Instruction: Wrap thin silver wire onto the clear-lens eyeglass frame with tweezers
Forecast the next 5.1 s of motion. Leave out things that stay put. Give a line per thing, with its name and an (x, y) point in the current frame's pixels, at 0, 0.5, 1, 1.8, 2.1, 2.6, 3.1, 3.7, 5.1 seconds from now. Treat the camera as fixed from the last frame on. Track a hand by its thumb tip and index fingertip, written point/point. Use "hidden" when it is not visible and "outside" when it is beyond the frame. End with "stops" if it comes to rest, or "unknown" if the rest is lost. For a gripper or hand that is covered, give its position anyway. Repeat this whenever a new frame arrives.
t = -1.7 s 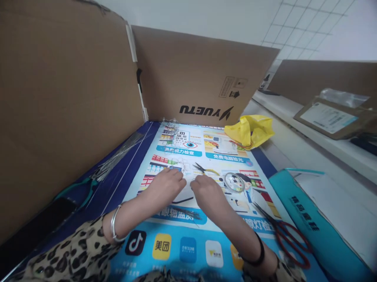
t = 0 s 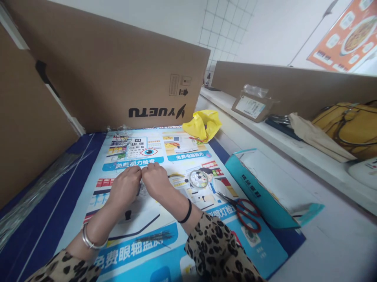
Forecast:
yellow-handled needle-nose pliers: (173, 175) (173, 175) (173, 175) (173, 175) (173, 175) (173, 175) (173, 175) (163, 179) (154, 183)
silver wire frame with clear lens-like pieces: (141, 186) (147, 182) (148, 182) (147, 180) (147, 180) (147, 180) (147, 175) (143, 179) (145, 183)
left hand: (137, 177)/(141, 178) (135, 175)/(141, 176) (137, 171)/(142, 174) (141, 168)/(140, 170) (142, 169)/(142, 171) (144, 169)/(142, 170) (143, 166)/(139, 168) (132, 164)/(128, 167) (138, 174)/(135, 178)
right hand: (147, 174)/(146, 174) (151, 171)/(146, 172) (150, 170)/(147, 170) (144, 167)/(145, 164) (146, 167)/(146, 165) (147, 168)/(146, 167) (160, 175)/(158, 169) (169, 184)/(168, 178) (157, 187)/(158, 179)

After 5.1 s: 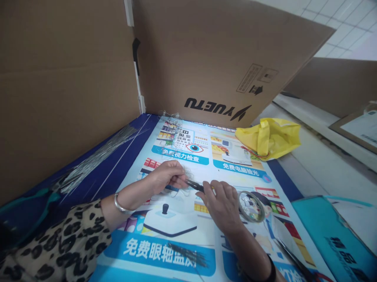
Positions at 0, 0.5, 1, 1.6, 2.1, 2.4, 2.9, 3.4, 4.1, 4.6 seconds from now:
yellow-handled needle-nose pliers: (202, 189) (202, 190) (202, 191) (204, 194) (206, 194) (208, 188) (201, 193) (198, 195) (200, 194) (203, 200)
silver wire frame with clear lens-like pieces: (184, 180) (185, 181) (186, 182) (186, 184) (187, 185) (186, 181) (187, 183) (187, 184) (188, 185) (191, 188)
left hand: (187, 171)/(182, 173) (188, 173)/(183, 175) (190, 173)/(184, 174) (190, 175)/(186, 176) (189, 175)/(187, 178) (187, 169)/(183, 171) (190, 178)/(185, 178) (191, 180)/(186, 181) (191, 178)/(188, 181) (191, 186)/(188, 190)
right hand: (200, 193)/(203, 184) (204, 193)/(203, 185) (205, 192)/(204, 188) (200, 195)/(203, 195) (200, 196)/(201, 194) (203, 191)/(207, 185) (207, 195)/(201, 187) (205, 195)/(200, 189) (198, 198)/(203, 194) (197, 203)/(202, 201)

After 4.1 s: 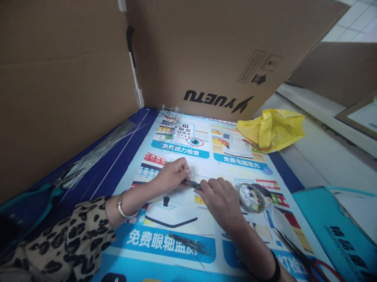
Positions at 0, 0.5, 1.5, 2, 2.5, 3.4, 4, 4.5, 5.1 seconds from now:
yellow-handled needle-nose pliers: (200, 186) (202, 193) (205, 186) stops
left hand: (191, 171)/(188, 174) (191, 179)/(188, 183) (190, 170)/(188, 173) (183, 169)/(186, 173) (191, 166)/(187, 171) (193, 168)/(188, 173) (192, 170)/(189, 175) (193, 174)/(188, 177) (180, 154)/(180, 159)
right hand: (198, 190)/(203, 187) (198, 195)/(202, 194) (199, 187)/(201, 184) stops

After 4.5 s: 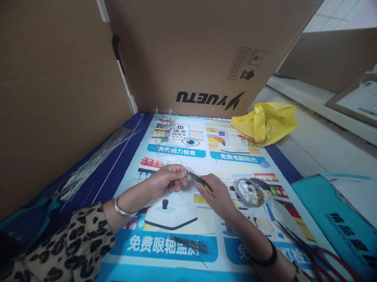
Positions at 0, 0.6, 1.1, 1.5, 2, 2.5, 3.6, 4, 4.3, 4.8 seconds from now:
silver wire frame with clear lens-like pieces: (187, 180) (182, 172) (181, 173) (183, 173) (182, 174) (182, 175) (186, 183) (187, 180) (187, 179) (185, 177)
left hand: (188, 174)/(184, 177) (175, 155)/(175, 161) (171, 163)/(173, 164) (173, 166)/(177, 164) (171, 168)/(174, 165) (171, 170)/(174, 166) (181, 173)/(177, 171) (178, 170)/(174, 169) stops
right hand: (198, 185)/(198, 183) (198, 183)/(199, 181) (199, 181)/(201, 180) (198, 180)/(201, 179) (198, 181)/(201, 180) (199, 180)/(201, 178) (199, 185)/(198, 187) (199, 185)/(199, 190) (199, 184)/(199, 191) (197, 185)/(194, 192)

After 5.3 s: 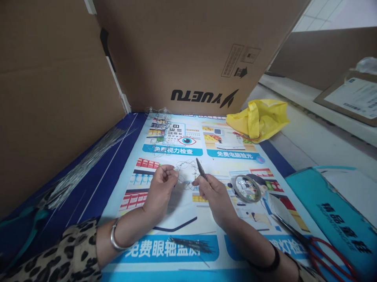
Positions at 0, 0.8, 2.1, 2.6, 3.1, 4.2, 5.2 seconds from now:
yellow-handled needle-nose pliers: (204, 176) (212, 175) (211, 176) (212, 177) (207, 187) (205, 191) (204, 191)
silver wire frame with clear lens-like pieces: (186, 174) (194, 179) (190, 179) (188, 178) (185, 197) (184, 201) (182, 199)
left hand: (179, 172)/(174, 169) (187, 189)/(187, 190) (186, 173)/(185, 176) (177, 171)/(177, 175) (176, 189)/(176, 193) (173, 195)/(176, 197) (175, 192)/(174, 192)
right hand: (200, 178)/(197, 186) (207, 177)/(211, 186) (207, 180)/(208, 186) (207, 179)/(208, 185) (200, 188)/(201, 186) (199, 192)/(200, 190) (199, 193)/(200, 190)

